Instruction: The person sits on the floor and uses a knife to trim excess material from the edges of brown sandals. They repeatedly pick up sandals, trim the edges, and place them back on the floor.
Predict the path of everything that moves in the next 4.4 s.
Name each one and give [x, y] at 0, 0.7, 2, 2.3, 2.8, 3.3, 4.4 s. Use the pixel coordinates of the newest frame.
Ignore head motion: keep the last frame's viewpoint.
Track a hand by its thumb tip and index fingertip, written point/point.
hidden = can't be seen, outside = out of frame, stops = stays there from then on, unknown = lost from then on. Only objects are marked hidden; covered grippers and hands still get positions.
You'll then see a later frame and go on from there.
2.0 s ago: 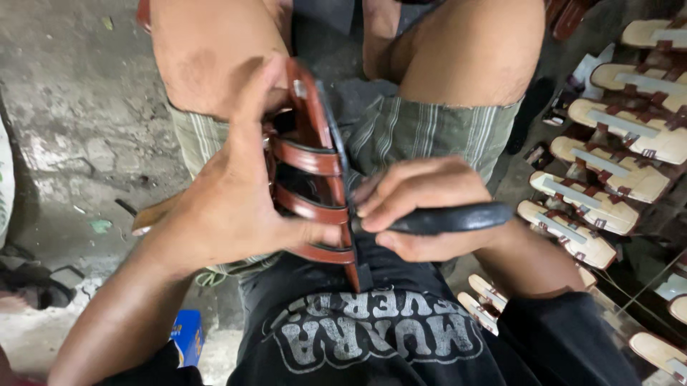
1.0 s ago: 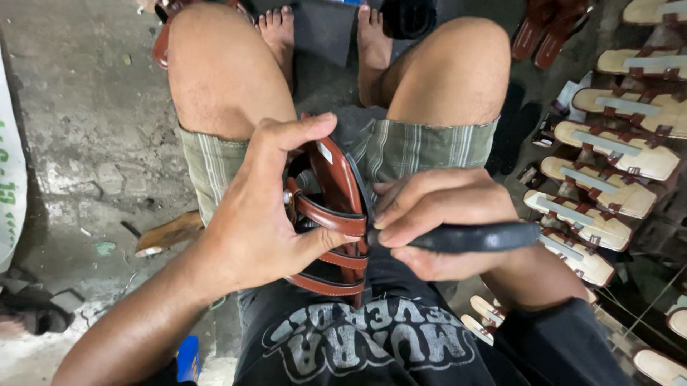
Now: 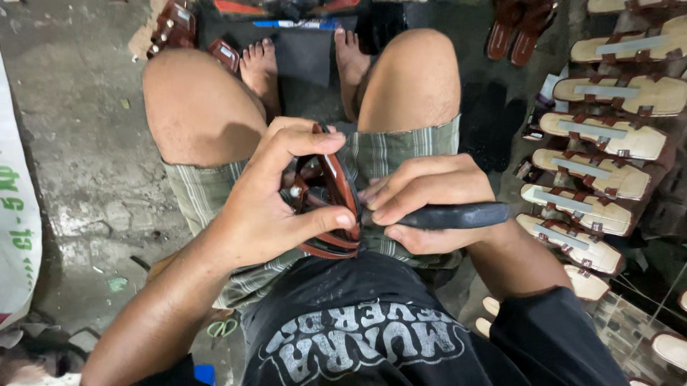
brown strappy sandal: [328, 202] [334, 199] [330, 200] [322, 169] [341, 230] [327, 226] [333, 221]
black-handled hammer: [432, 218] [442, 209] [432, 198] [419, 200] [417, 238] [416, 262] [413, 257]
left hand: [350, 224]/[334, 145] [356, 209]/[349, 160] [342, 202]/[345, 111] [338, 203]/[338, 98] [350, 251]/[366, 199] [351, 277]/[364, 237] [351, 285]/[368, 218]
right hand: [388, 227]/[387, 215] [394, 220]/[394, 207] [388, 215]/[384, 194] [376, 215]/[371, 198] [380, 253]/[378, 240] [381, 274]/[380, 266] [382, 280]/[378, 271]

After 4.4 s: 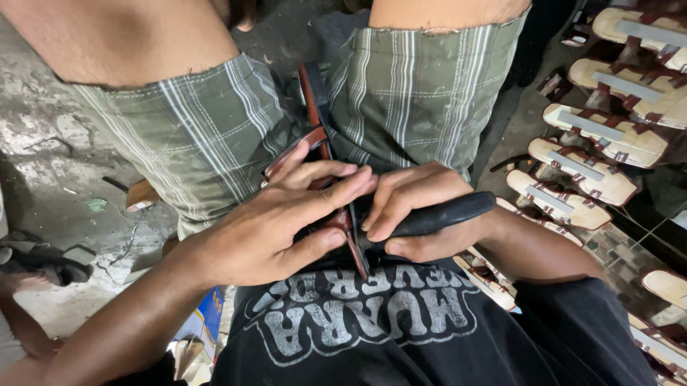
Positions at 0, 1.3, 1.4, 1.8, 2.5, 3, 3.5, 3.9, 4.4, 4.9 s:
brown strappy sandal: [325, 172] [351, 125] [353, 127] [371, 129] [376, 134] [375, 130] [371, 144] [377, 153] [374, 159] [381, 156]
black-handled hammer: [427, 220] [446, 214] [445, 214] [453, 206] [457, 197] [456, 212] [458, 189] [453, 179] [448, 165] [463, 158]
left hand: [348, 249]/[372, 168] [363, 220]/[378, 99] [368, 222]/[384, 97] [373, 231]/[409, 112] [374, 228]/[413, 129] [380, 229]/[414, 114] [359, 193]/[364, 2] [375, 200]/[383, 39] [365, 176]/[371, 36] [374, 164]/[380, 32]
right hand: [386, 247]/[382, 236] [413, 224]/[411, 209] [409, 222]/[408, 208] [414, 222]/[413, 209] [414, 223]/[414, 210] [414, 229]/[413, 219] [427, 212]/[422, 196] [416, 208]/[416, 197] [414, 185]/[413, 172] [426, 175]/[424, 159]

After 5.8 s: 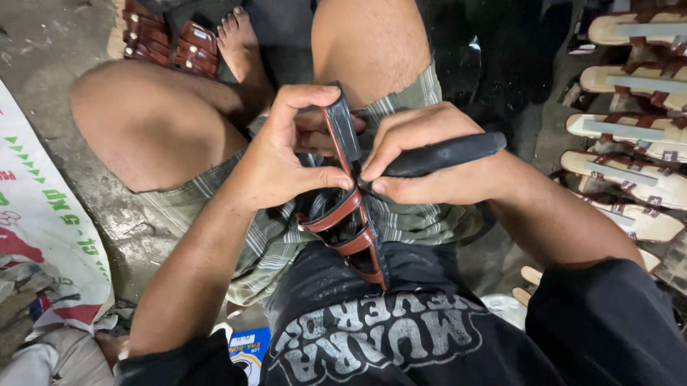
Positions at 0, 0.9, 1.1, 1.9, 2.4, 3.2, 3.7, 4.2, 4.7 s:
brown strappy sandal: [348, 191] [382, 117] [382, 126] [387, 126] outside outside outside stops
black-handled hammer: [429, 160] [412, 186] stops
left hand: [343, 184]/[324, 101] [305, 114]/[307, 42] [325, 141]/[340, 89] [337, 122]/[344, 84] outside outside outside outside outside
right hand: [383, 189]/[374, 176] [477, 135]/[472, 103] [444, 142]/[456, 114] [429, 129]/[434, 128] [406, 162]/[401, 109] outside outside outside outside

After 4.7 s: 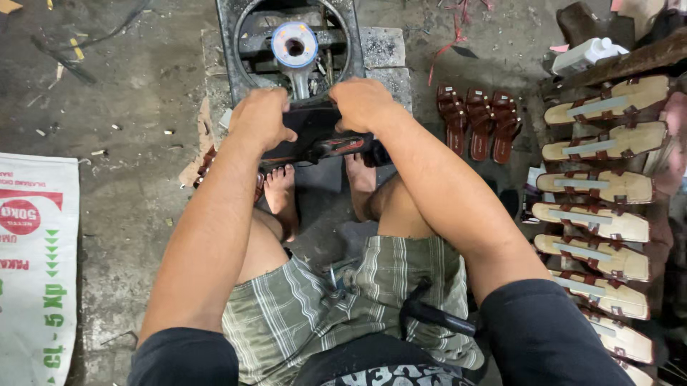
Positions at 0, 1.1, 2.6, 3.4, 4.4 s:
brown strappy sandal: [258, 187] [258, 187] [214, 218] [229, 178] [252, 45]
black rubber sole: [311, 120] [314, 49] [415, 250] [393, 243] [393, 243]
left hand: [291, 140]/[282, 108] [293, 100]/[279, 64] [232, 228]/[223, 222] [256, 212]/[235, 209] [244, 83]/[198, 58]
right hand: [342, 128]/[339, 105] [336, 79]/[352, 39] [451, 262]/[450, 229] [333, 215]/[318, 192] [250, 27]/[271, 19]

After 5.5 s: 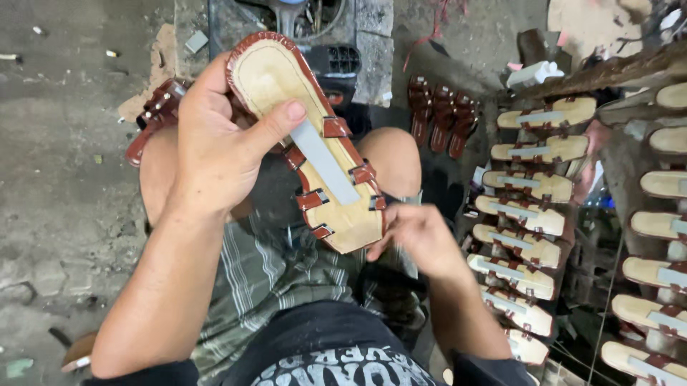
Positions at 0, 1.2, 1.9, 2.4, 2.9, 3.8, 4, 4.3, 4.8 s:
brown strappy sandal: [309, 145] [336, 249] [334, 268] [331, 267] [335, 263] [365, 226] [365, 232] [367, 232] [359, 237]
black rubber sole: hidden [456, 307] [357, 279] [355, 277] [353, 284] [381, 250] [380, 255] [383, 255] [374, 255]
left hand: [302, 109]/[284, 59] [329, 214]/[332, 183] [292, 269]/[346, 210] [339, 269]/[349, 211] [345, 258]/[343, 216] [351, 292]/[339, 253] [358, 281]/[350, 256] [356, 281]/[352, 257] [353, 264]/[332, 237]
right hand: [393, 214]/[375, 226] [498, 297]/[476, 276] [374, 263]/[375, 234] [371, 261]/[372, 234] [362, 267]/[360, 234] [412, 227]/[406, 210] [408, 229]/[402, 211] [412, 233]/[408, 217] [408, 231]/[406, 218]

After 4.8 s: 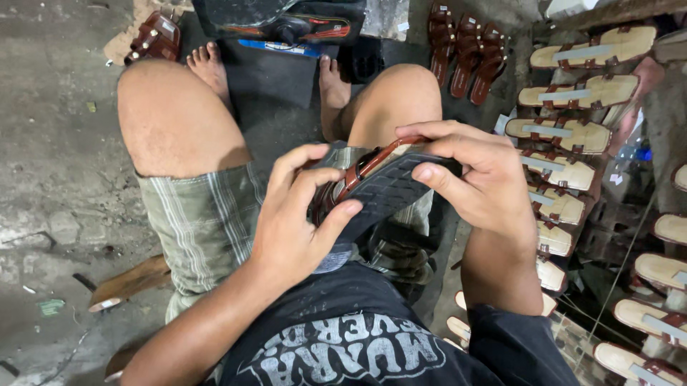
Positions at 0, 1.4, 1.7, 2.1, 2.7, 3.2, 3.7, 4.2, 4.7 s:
brown strappy sandal: [360, 177] [375, 210] [370, 211] [366, 211] [351, 184] [330, 178] [345, 168] [349, 161] [374, 159]
black rubber sole: [378, 198] [387, 233] [372, 233] [366, 233] [355, 166] [335, 162] [348, 157] [354, 153] [380, 150]
left hand: [353, 208]/[329, 177] [364, 241]/[364, 217] [342, 238]/[344, 213] [339, 226]/[332, 197] [322, 183]/[307, 156] [387, 193]/[397, 182] [383, 184]/[385, 173] [383, 177]/[379, 168] [402, 172]/[399, 159]
right hand: [418, 169]/[415, 154] [413, 234]/[425, 214] [417, 215]/[418, 207] [413, 202]/[432, 172] [390, 191]/[409, 163] [396, 195]/[407, 168] [409, 192]/[411, 168] [422, 188]/[413, 163] [452, 186]/[444, 158]

